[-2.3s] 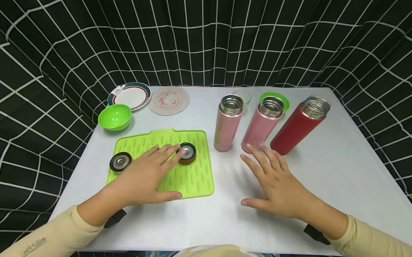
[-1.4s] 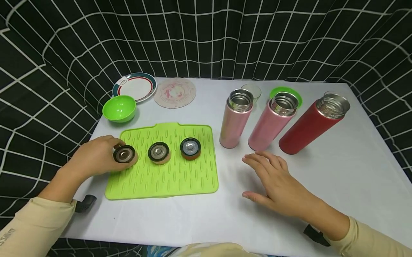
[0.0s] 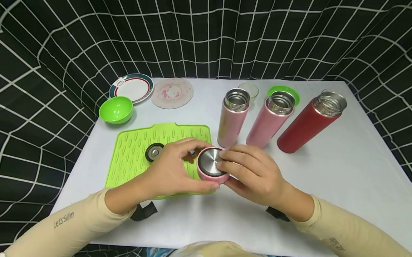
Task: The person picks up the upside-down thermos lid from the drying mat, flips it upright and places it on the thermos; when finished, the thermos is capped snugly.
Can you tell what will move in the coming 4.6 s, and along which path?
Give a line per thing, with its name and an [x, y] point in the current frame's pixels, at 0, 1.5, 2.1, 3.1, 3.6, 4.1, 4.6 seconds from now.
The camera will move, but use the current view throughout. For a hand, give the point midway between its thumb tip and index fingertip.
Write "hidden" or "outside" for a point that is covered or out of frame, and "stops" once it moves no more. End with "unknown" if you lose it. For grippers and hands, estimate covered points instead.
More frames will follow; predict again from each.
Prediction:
pink thermos lid with steel top: [212, 165] [238, 94] stops
left hand: [220, 167] [244, 96] [244, 93] [245, 94] [242, 92] [242, 94] [241, 96]
right hand: [224, 169] [233, 123] stops

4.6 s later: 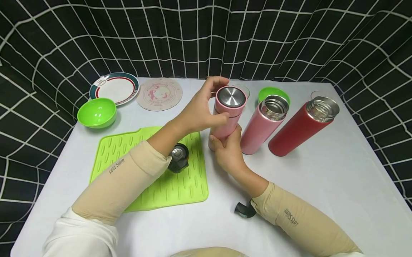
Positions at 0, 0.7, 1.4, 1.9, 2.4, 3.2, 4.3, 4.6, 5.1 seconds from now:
pink thermos lid with steel top: hidden hidden hidden hidden hidden hidden hidden [149, 163] [141, 159]
left hand: [234, 99] [237, 100] [236, 100] [239, 99] [237, 100] [239, 101] [237, 103] [209, 112] [154, 154]
right hand: [224, 128] [221, 127] [221, 128] [221, 127] [221, 128] [222, 129] [224, 140] [226, 161] [220, 180]

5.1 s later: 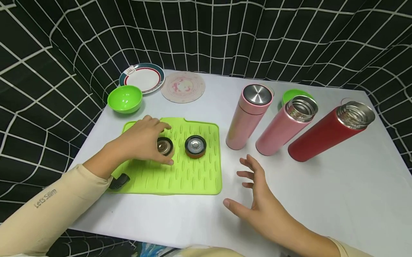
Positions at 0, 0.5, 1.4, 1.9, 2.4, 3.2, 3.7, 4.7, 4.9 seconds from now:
pink thermos lid with steel top: [165, 147] [163, 146] [233, 164] [242, 159] [242, 161] [231, 143] [266, 137] [284, 144] [281, 146]
pink thermos bottle: [285, 127] [285, 127] [285, 127] [285, 127] [285, 127] [285, 129] [261, 167] [256, 167] [255, 166]
left hand: [175, 144] [168, 150] [238, 165] [238, 159] [245, 166] [237, 147] [267, 143] [285, 150] [282, 150]
right hand: [240, 177] [246, 165] [232, 163] [246, 161] [251, 162] [274, 137] [250, 172] [248, 175] [249, 177]

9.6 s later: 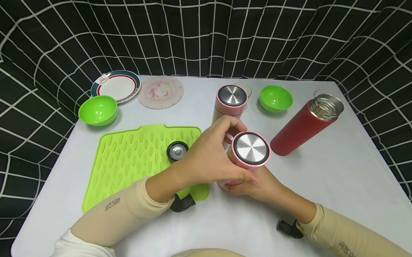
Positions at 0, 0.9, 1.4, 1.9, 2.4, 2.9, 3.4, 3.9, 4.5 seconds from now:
pink thermos lid with steel top: [250, 151] [250, 149] [250, 148] [251, 151] [270, 147] [282, 108] [279, 102] stops
red thermos lid with steel top: [178, 152] [178, 152] [178, 152] [178, 152] [178, 152] [180, 153] [180, 152] [178, 155] [213, 192]
pink thermos bottle: [234, 167] [235, 170] [235, 170] [235, 171] [255, 162] [269, 132] [266, 128] stops
left hand: [255, 154] [253, 150] [252, 150] [258, 154] [220, 141] [189, 144] [187, 154] [184, 159] [217, 191]
right hand: [230, 181] [230, 179] [230, 178] [229, 178] [243, 174] [257, 142] [255, 135] [263, 142] [225, 186]

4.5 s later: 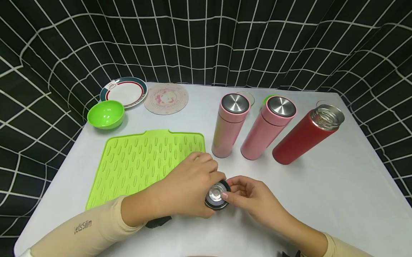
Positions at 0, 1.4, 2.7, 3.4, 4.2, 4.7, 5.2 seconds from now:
red thermos lid with steel top: [217, 195] [217, 165] [224, 147] [264, 153] [263, 156] stops
red thermos bottle: [306, 136] [306, 136] [274, 167] [242, 181] [242, 176] stops
left hand: [220, 195] [226, 171] [231, 152] [269, 158] stops
right hand: [228, 191] [293, 161] [261, 176] [238, 186] [237, 188] stops

